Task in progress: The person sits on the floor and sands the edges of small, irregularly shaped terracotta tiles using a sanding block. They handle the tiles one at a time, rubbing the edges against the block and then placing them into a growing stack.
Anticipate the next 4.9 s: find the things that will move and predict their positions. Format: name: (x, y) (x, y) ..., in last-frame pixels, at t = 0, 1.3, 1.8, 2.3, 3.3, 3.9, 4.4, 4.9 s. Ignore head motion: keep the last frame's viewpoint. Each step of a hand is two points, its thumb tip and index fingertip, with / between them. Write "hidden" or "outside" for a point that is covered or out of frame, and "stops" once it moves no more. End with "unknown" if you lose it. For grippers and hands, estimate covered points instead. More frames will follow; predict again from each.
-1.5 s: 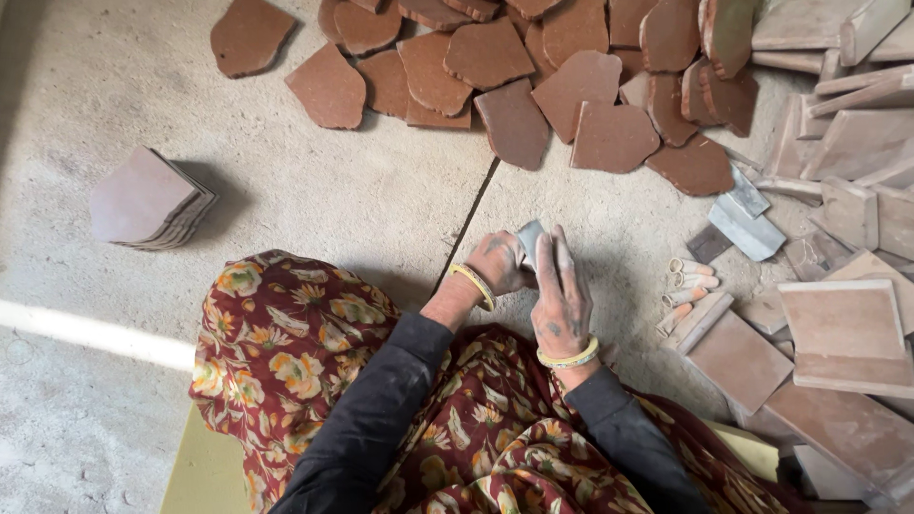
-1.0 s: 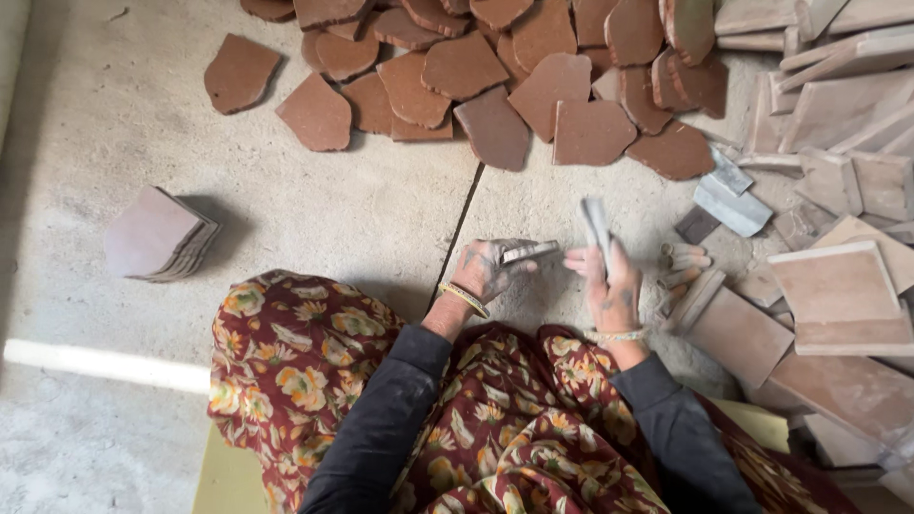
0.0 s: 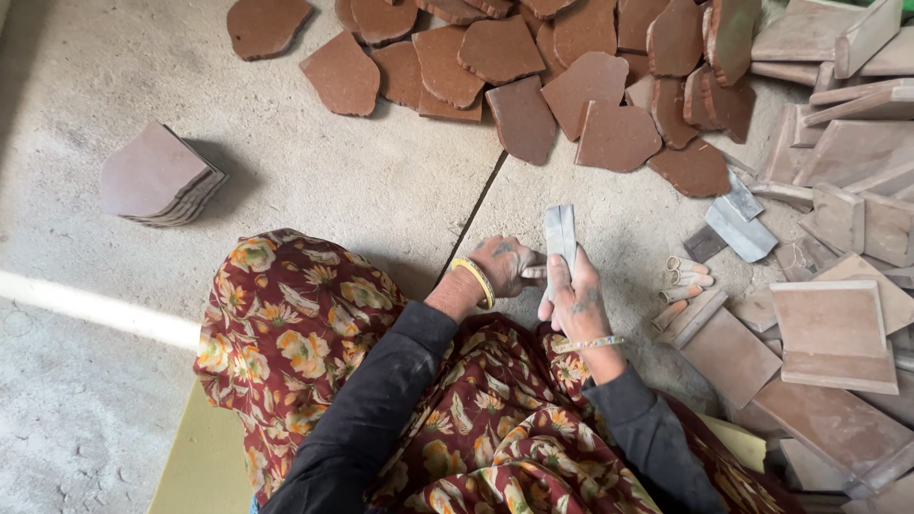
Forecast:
grey folded sanding strip: (561, 243) (580, 249) (563, 241) (555, 236) (548, 240) (553, 236) (561, 244) (565, 232)
shield-shaped terracotta tile: (536, 271) (538, 249) (526, 241) (524, 247) (518, 254) (520, 264) (530, 254) (541, 248)
left hand: (535, 283)/(542, 265) (529, 270)/(533, 253) (525, 258)/(538, 240) (518, 261)/(534, 235) (524, 268)/(521, 248) (520, 277)/(524, 256) (533, 269)/(532, 248) (543, 265)/(550, 241)
right hand: (553, 254)/(543, 251) (573, 266)/(575, 247) (560, 253)/(545, 248) (545, 248)/(535, 247) (542, 251)/(528, 248) (543, 251)/(532, 255) (556, 259)/(543, 258) (552, 251)/(544, 251)

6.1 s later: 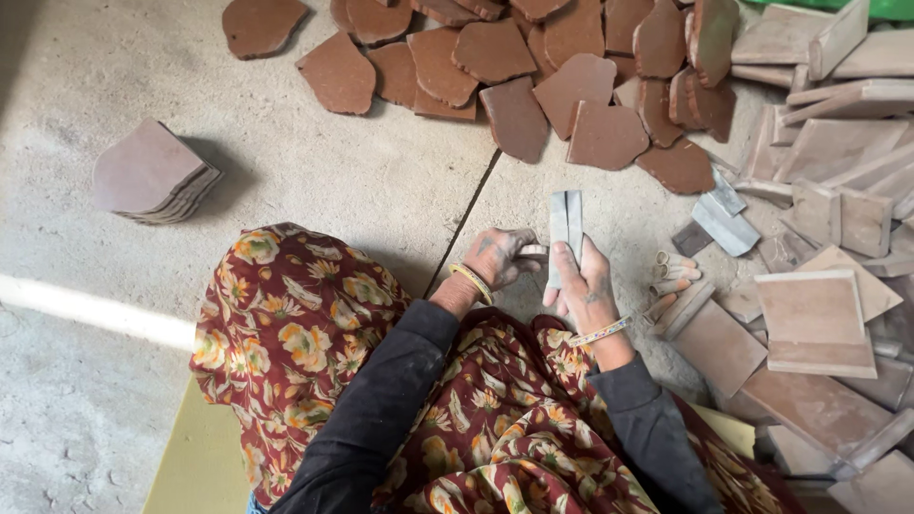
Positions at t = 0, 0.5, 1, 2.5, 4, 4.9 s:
grey folded sanding strip: (567, 228) (586, 228) (583, 231) (554, 211) (556, 211) (557, 229)
shield-shaped terracotta tile: (533, 251) (553, 255) (559, 266) (506, 258) (524, 260) (521, 262)
left hand: (539, 268)/(535, 247) (558, 285)/(574, 239) (546, 289)/(569, 252) (513, 269)/(531, 235) (538, 273)/(549, 234) (514, 283)/(529, 236)
right hand: (560, 248)/(549, 243) (575, 242)/(563, 240) (575, 249)/(570, 248) (545, 223)/(543, 222) (546, 228)/(544, 234) (552, 241)/(538, 249)

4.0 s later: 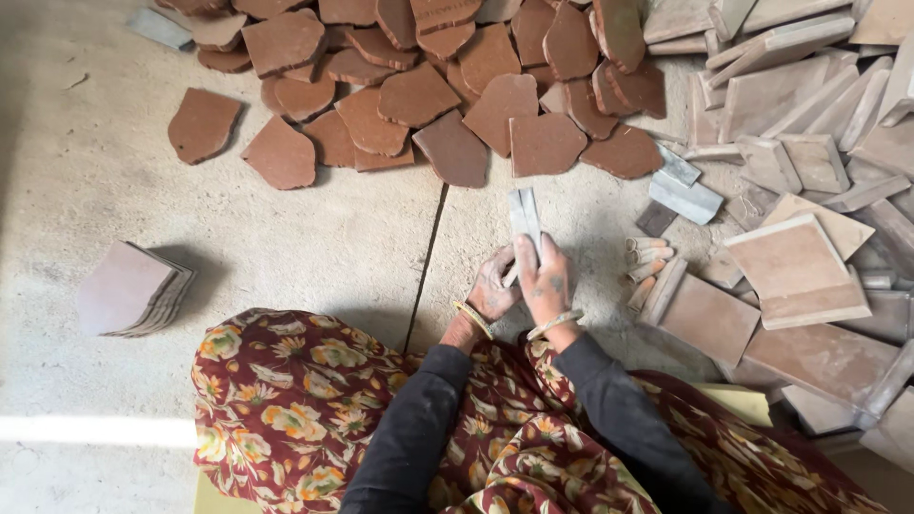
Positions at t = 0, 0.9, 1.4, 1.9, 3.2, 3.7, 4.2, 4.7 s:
grey folded sanding strip: (526, 221) (529, 239) (507, 235) (513, 228) (498, 251) (512, 246) (528, 245) (526, 247)
shield-shaped terracotta tile: (511, 274) (509, 277) (494, 285) (499, 273) (485, 283) (504, 281) (522, 274) (513, 270)
left hand: (528, 284)/(528, 243) (507, 299)/(512, 250) (499, 298)/(503, 260) (495, 291)/(501, 243) (499, 307)/(493, 288) (505, 308)/(504, 286) (521, 302)/(515, 279) (518, 299)/(512, 285)
right hand: (519, 241)/(521, 245) (527, 252)/(516, 262) (504, 251)/(503, 262) (507, 241)/(509, 257) (498, 266)/(497, 273) (508, 265)/(504, 274) (532, 257)/(523, 264) (522, 269)/(519, 272)

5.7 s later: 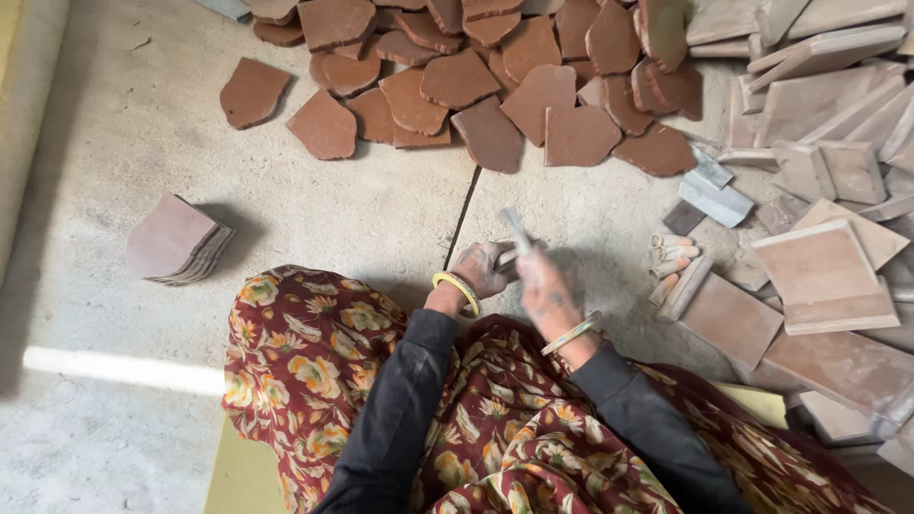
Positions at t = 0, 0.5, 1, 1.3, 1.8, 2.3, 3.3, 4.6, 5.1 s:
grey folded sanding strip: (517, 233) (520, 239) (520, 238) (533, 231) (515, 235) (553, 253) (495, 222) (455, 202) (400, 252)
shield-shaped terracotta tile: (508, 257) (509, 268) (509, 273) (512, 258) (517, 262) (524, 248) (512, 226) (509, 237) (467, 211)
left hand: (515, 277)/(517, 253) (506, 286)/(508, 259) (503, 296)/(510, 260) (509, 280)/(509, 251) (514, 280)/(529, 254) (516, 272)/(530, 221) (429, 205)/(496, 180) (434, 215)/(493, 182) (381, 221)/(438, 173)
right hand: (525, 271)/(523, 242) (535, 284)/(537, 236) (546, 285)/(534, 233) (547, 263)/(553, 223) (550, 271)/(534, 230) (573, 273)/(574, 236) (498, 279)/(496, 240) (472, 224)/(481, 168) (417, 250)/(424, 185)

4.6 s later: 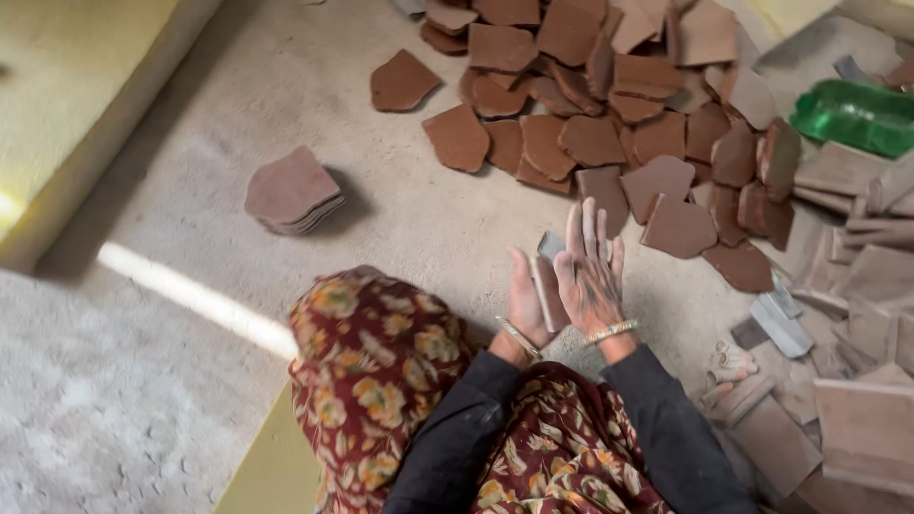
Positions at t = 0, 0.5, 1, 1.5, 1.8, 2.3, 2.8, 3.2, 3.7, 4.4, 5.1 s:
grey folded sanding strip: (551, 247) (492, 276) (505, 229) (573, 213) (580, 176) stops
shield-shaped terracotta tile: (548, 290) (523, 245) (509, 280) (515, 261) (516, 223) (552, 218) (424, 122) (299, 195) (296, 206) (299, 186) (299, 186)
left hand: (506, 248)/(569, 237) (462, 238)/(530, 213) (454, 248)/(519, 228) (436, 238)/(523, 209) (476, 211)/(529, 170) (570, 167)/(554, 119) (529, 184)/(535, 201) (599, 218)/(611, 225) (622, 258)/(620, 263) (623, 295)/(620, 292) (352, 166)/(311, 126)
right hand: (550, 271)/(571, 222) (496, 277)/(518, 219) (496, 255)/(519, 198) (586, 205)/(580, 203) (588, 232)/(555, 227) (575, 159)/(531, 146) (448, 143)/(442, 28) (362, 232)/(278, 162) (356, 252)/(281, 174) (528, 182)/(527, 161) (488, 245)/(507, 206)

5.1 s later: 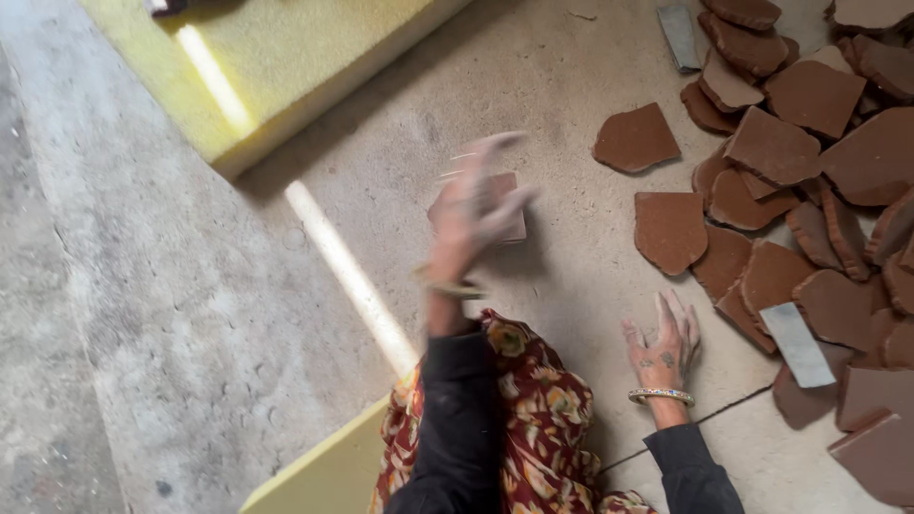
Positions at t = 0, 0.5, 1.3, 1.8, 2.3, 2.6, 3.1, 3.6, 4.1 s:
left hand: (536, 198)/(520, 143) (477, 265)/(454, 178) (469, 267)/(472, 174) (468, 268)/(450, 169) (449, 169)/(461, 167) (447, 171)/(461, 186) (414, 160)/(445, 159) (426, 153)/(433, 148) (668, 350)/(669, 346)
right hand: (616, 321)/(657, 291) (546, 236)/(566, 199) (506, 255)/(547, 210) (510, 247)/(540, 209) (510, 245)/(540, 210) (505, 241)/(537, 214) (509, 240)/(541, 204) (586, 356)/(585, 338) (732, 329)/(774, 315)

